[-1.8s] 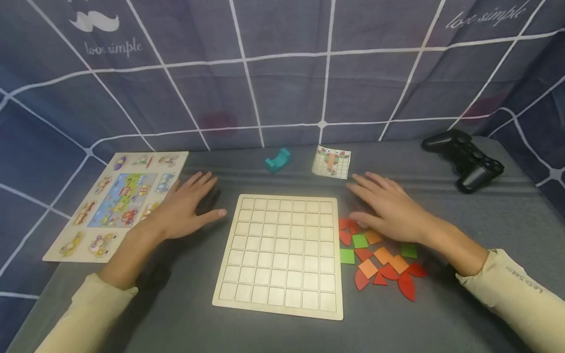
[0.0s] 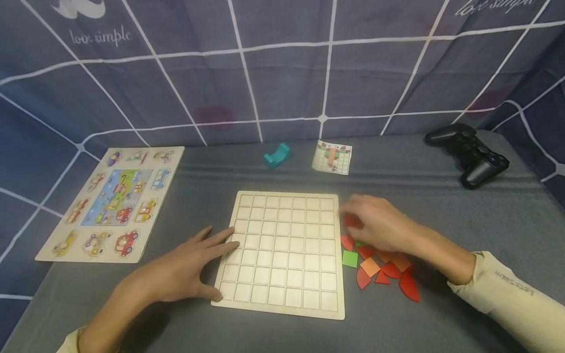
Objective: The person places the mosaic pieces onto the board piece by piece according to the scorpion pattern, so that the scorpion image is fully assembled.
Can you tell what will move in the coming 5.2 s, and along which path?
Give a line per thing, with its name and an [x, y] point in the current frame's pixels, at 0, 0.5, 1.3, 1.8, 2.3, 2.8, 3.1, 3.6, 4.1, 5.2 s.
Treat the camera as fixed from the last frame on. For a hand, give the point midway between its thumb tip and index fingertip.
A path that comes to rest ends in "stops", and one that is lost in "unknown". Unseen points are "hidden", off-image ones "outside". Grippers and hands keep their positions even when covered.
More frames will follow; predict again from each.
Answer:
red quarter-circle tile: [349, 221] [345, 216] [280, 200] [262, 200] stops
right hand: [344, 225] [338, 219] [273, 202] [252, 197] [253, 193] [256, 196] [255, 197] [259, 195] [310, 207] [345, 239]

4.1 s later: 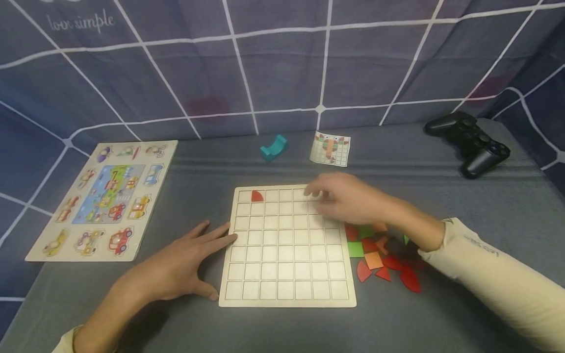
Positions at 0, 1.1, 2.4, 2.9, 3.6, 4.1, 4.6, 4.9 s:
red quarter-circle tile: [351, 233] [353, 230] [345, 225] [304, 213] [245, 207] stops
right hand: [309, 202] [345, 233] [340, 228] [301, 217] [240, 208] [238, 209] [243, 212] [243, 212]

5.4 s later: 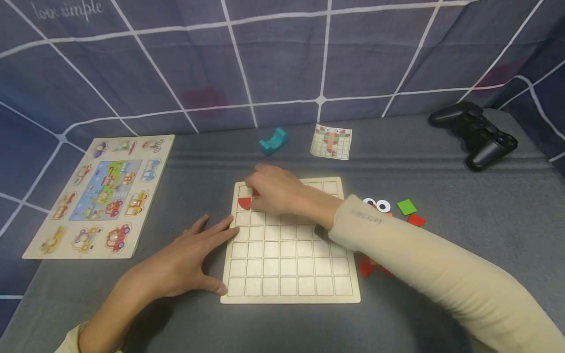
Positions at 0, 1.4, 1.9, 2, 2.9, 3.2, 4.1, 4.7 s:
green square tile: [359, 245] [359, 245] [359, 245] [359, 245] [360, 244] [360, 239] [325, 222] [272, 202]
right hand: [248, 202] [338, 225] [358, 251] [358, 253] [359, 252] [360, 248] [326, 231] [271, 205]

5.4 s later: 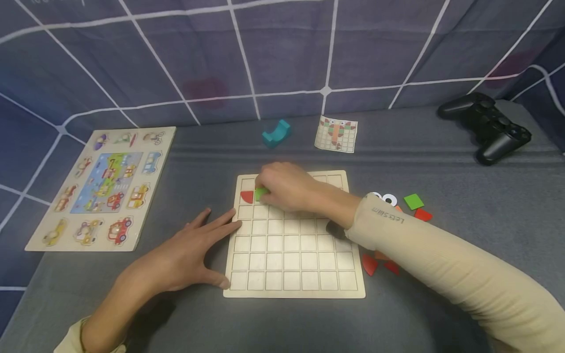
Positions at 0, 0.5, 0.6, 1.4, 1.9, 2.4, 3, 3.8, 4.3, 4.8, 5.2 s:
red quarter-circle tile: [377, 204] [377, 204] [377, 204] [377, 204] [377, 204] [377, 204] [376, 206] [374, 211] [371, 213] [338, 204] [292, 200]
right hand: [262, 199] [259, 200] [259, 201] [294, 193] [346, 205] [368, 210] [372, 211] [369, 219] [369, 219] [335, 211] [290, 206]

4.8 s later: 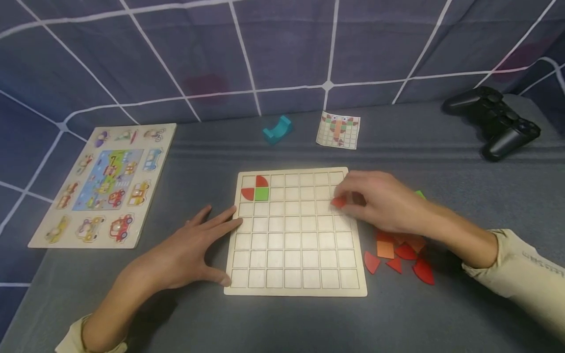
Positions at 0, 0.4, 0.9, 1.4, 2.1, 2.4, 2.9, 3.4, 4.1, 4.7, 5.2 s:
red quarter-circle tile: [339, 202] [292, 198] [277, 193] stops
round white eye tile: [375, 192] [375, 192] [375, 192] [375, 192] [375, 192] [375, 192] [375, 192] [375, 192] [375, 194] [362, 187] [322, 185]
right hand: [337, 209] [291, 204] [274, 195] [276, 196] [278, 196] [292, 189] [349, 197] [369, 195] [373, 199] [359, 193] [322, 190]

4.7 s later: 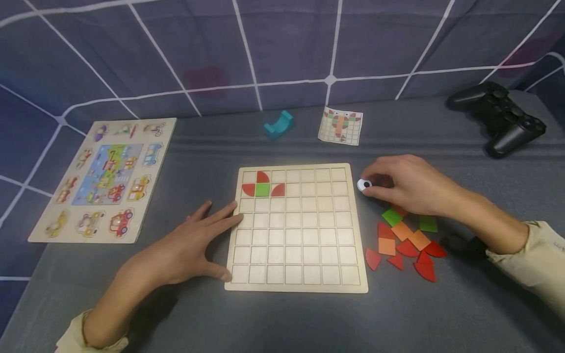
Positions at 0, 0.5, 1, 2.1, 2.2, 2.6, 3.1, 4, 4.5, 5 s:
round white eye tile: [365, 184] [325, 182] [285, 177] [278, 175] stops
right hand: [362, 190] [324, 187] [283, 182] [275, 179] [275, 179] [276, 177] [276, 176] [335, 190] [389, 193] [397, 194]

